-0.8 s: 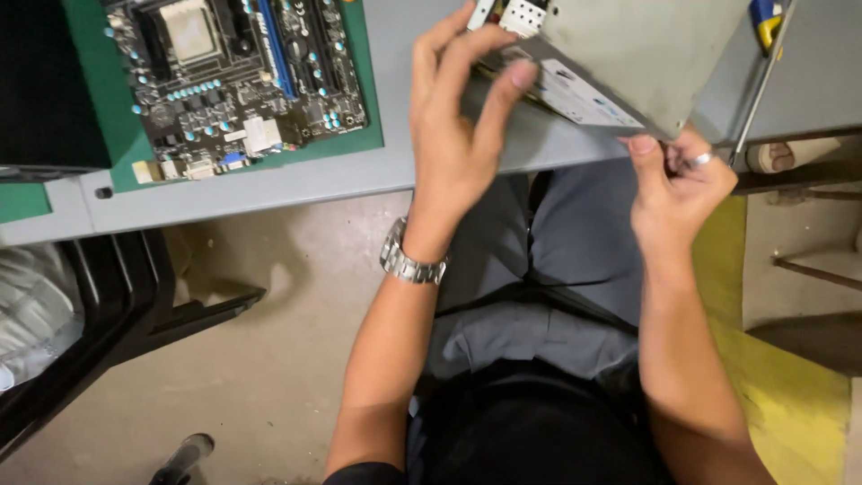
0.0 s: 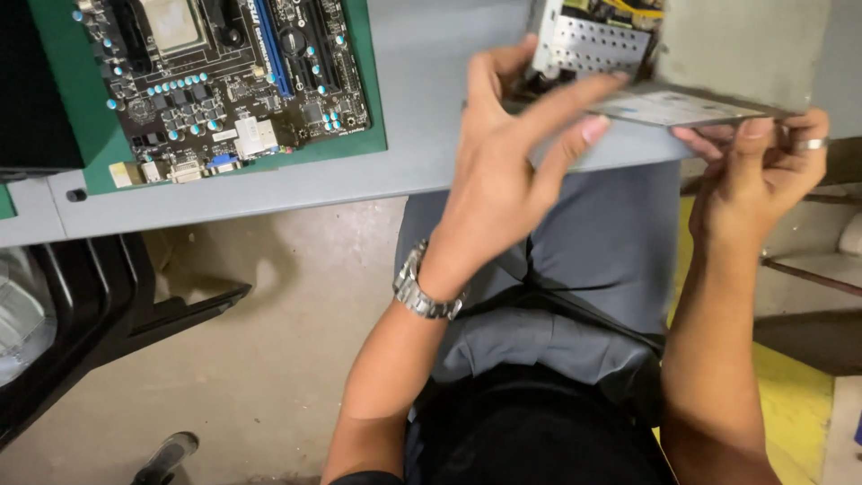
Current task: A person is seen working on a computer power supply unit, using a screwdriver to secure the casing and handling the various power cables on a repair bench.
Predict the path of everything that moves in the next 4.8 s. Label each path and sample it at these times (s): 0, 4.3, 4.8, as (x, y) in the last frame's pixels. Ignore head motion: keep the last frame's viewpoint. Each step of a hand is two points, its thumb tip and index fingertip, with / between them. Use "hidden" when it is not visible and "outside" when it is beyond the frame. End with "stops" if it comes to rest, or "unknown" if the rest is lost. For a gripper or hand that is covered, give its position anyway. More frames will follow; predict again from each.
grey metal power supply cover: (727, 61) hidden outside
power supply unit with coloured cables: (593, 47) (730, 76) (715, 43)
left hand: (597, 127)/(614, 80) (643, 128)/(714, 96) (664, 133)/(666, 82)

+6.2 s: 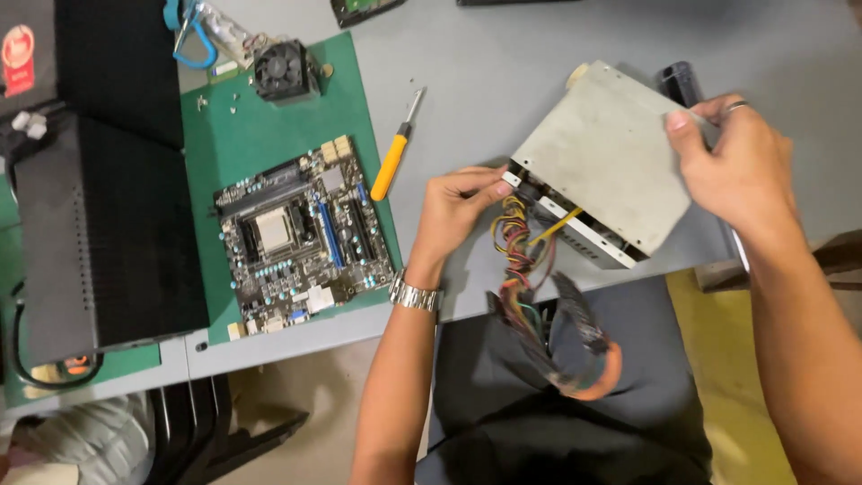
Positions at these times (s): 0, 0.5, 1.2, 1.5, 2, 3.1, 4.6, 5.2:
grey metal power supply cover: (610, 159) (616, 160) (498, 156) (502, 163) (496, 163) (496, 162) (606, 189) (623, 195)
power supply unit with coloured cables: (590, 202) (593, 211) (530, 226) (534, 229) (530, 230) (527, 227) (587, 238) (600, 246)
left hand: (510, 188)/(510, 176) (514, 208)/(508, 182) (503, 238)/(488, 215) (511, 245)/(495, 217) (494, 239)/(485, 226) (465, 203)/(491, 182) (526, 248)/(516, 163) (587, 319)/(563, 289)
right hand: (676, 112)/(698, 121) (669, 113)/(695, 118) (496, 217)/(495, 207) (515, 219)/(509, 207) (522, 212)/(516, 198) (504, 213)/(510, 201) (678, 161)/(698, 126) (637, 298)/(709, 218)

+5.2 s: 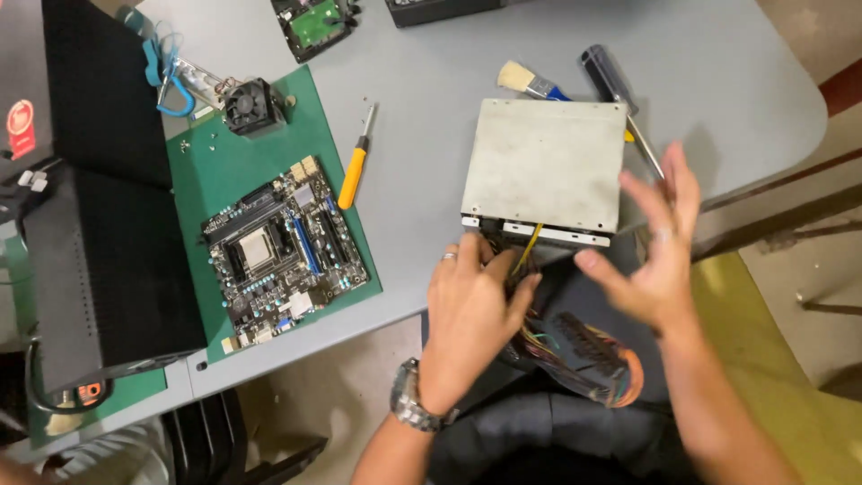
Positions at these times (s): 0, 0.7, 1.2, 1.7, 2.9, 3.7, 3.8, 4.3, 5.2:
grey metal power supply cover: (545, 164) (547, 159) (543, 157) (536, 156) (530, 157) (522, 146) (520, 143) (508, 127) (524, 149)
power supply unit with coloured cables: (539, 216) (542, 206) (538, 210) (532, 203) (530, 200) (526, 193) (523, 194) (495, 164) (511, 179)
left hand: (536, 284)/(513, 260) (513, 301)/(526, 295) (469, 315)/(532, 325) (557, 319)/(558, 299) (469, 239)/(460, 184) (473, 229)/(454, 176) (475, 226)/(446, 163) (374, 305)/(382, 303) (481, 242)/(473, 211)
right hand: (573, 256)/(624, 173) (568, 245)/(616, 194) (575, 239)/(604, 226) (554, 248)/(615, 181) (579, 239)/(595, 178) (587, 223)/(590, 157) (585, 235)/(600, 135) (574, 127)/(575, 96) (564, 174)/(615, 157)

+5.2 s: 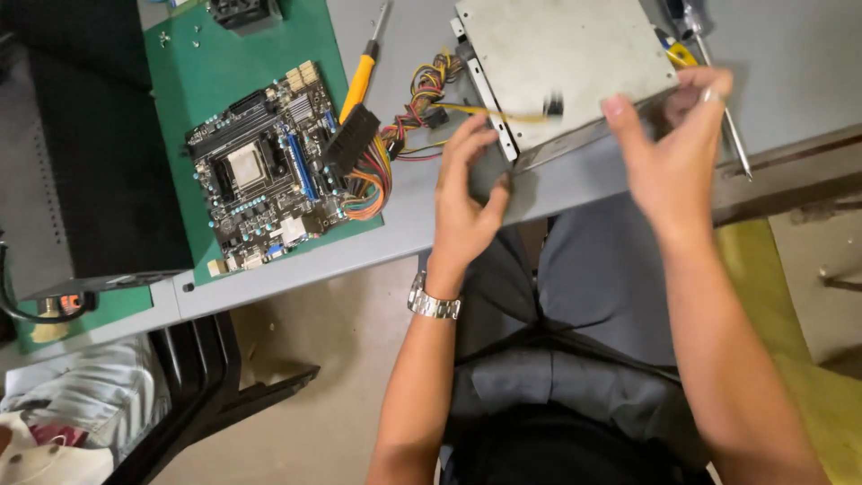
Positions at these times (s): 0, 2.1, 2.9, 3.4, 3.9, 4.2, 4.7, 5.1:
grey metal power supply cover: (566, 65) (590, 110) (571, 85) (560, 71) (553, 66) (554, 61) (536, 59) (524, 65)
power supply unit with coloured cables: (545, 101) (513, 150) (535, 117) (522, 94) (520, 88) (523, 83) (512, 79) (500, 80)
left hand: (499, 177)/(495, 137) (512, 165)/(497, 132) (516, 142)/(497, 104) (503, 144)/(496, 108) (515, 142)/(489, 128) (506, 137)/(486, 120) (454, 139)/(451, 119) (475, 136)/(448, 104)
right hand: (611, 99)/(678, 81) (541, 163)/(539, 149) unknown

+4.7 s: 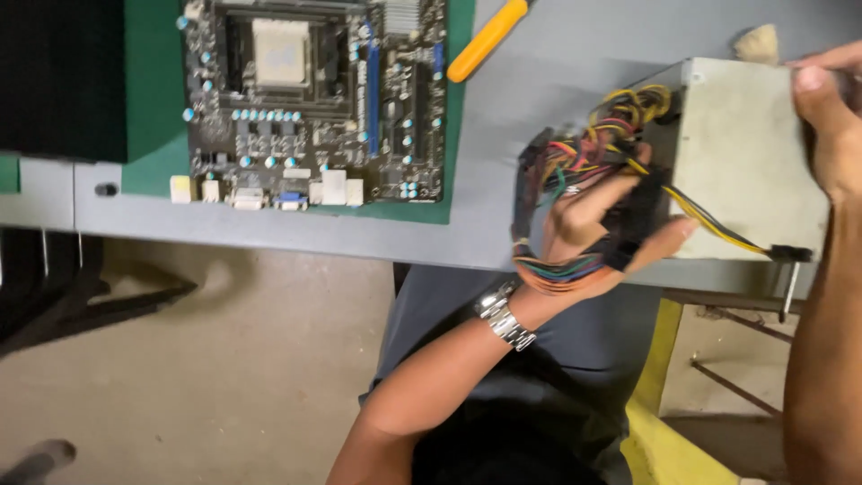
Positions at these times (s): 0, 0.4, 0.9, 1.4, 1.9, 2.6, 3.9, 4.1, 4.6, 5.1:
grey metal power supply cover: (748, 155) (749, 162) (716, 169) (712, 176) (746, 199) (733, 195) (753, 182) (754, 182) (687, 107) (705, 108)
power supply unit with coloured cables: (700, 155) (704, 156) (677, 164) (676, 170) (720, 191) (709, 189) (712, 221) (704, 225) (636, 172) (643, 193)
left hand: (683, 225)/(658, 183) (683, 222)/(644, 154) (678, 226)/(627, 127) (705, 209)/(678, 160) (714, 198)/(675, 133) (673, 197)/(651, 138) (636, 218)/(653, 157) (633, 212)/(654, 166) (614, 206)/(612, 121) (613, 207)/(631, 108)
right hand: (795, 76)/(802, 75) (749, 82)/(752, 54) (673, 81)/(692, 73) (672, 83)/(687, 83) outside (834, 156)/(835, 129) outside (860, 174)/outside (744, 69)/(719, 69) (764, 62)/(734, 54)

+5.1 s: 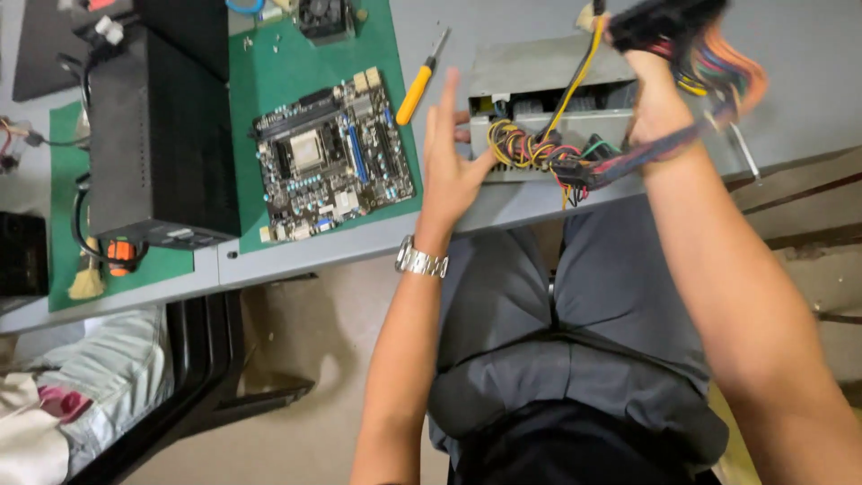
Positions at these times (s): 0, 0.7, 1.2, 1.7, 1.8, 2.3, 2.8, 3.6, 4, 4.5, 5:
grey metal power supply cover: (552, 65) (552, 75) (500, 102) (521, 154) (528, 127) (551, 109) (552, 108) (543, 110) stops
power supply unit with coloured cables: (552, 135) (561, 131) (523, 147) (527, 189) (522, 149) (553, 127) (554, 123) (549, 143) (547, 146) (546, 143) (540, 145)
left hand: (502, 140)/(463, 78) (506, 156)/(487, 118) (485, 165)/(459, 106) (530, 223)/(495, 156) (481, 180)/(458, 139) (510, 173)/(464, 124) (529, 186)/(473, 126) (506, 170)/(468, 127) (496, 168)/(467, 122) (495, 160)/(467, 115) (476, 138)/(462, 104)
right hand: (599, 23)/(587, 29) (608, 59)/(613, 15) unknown

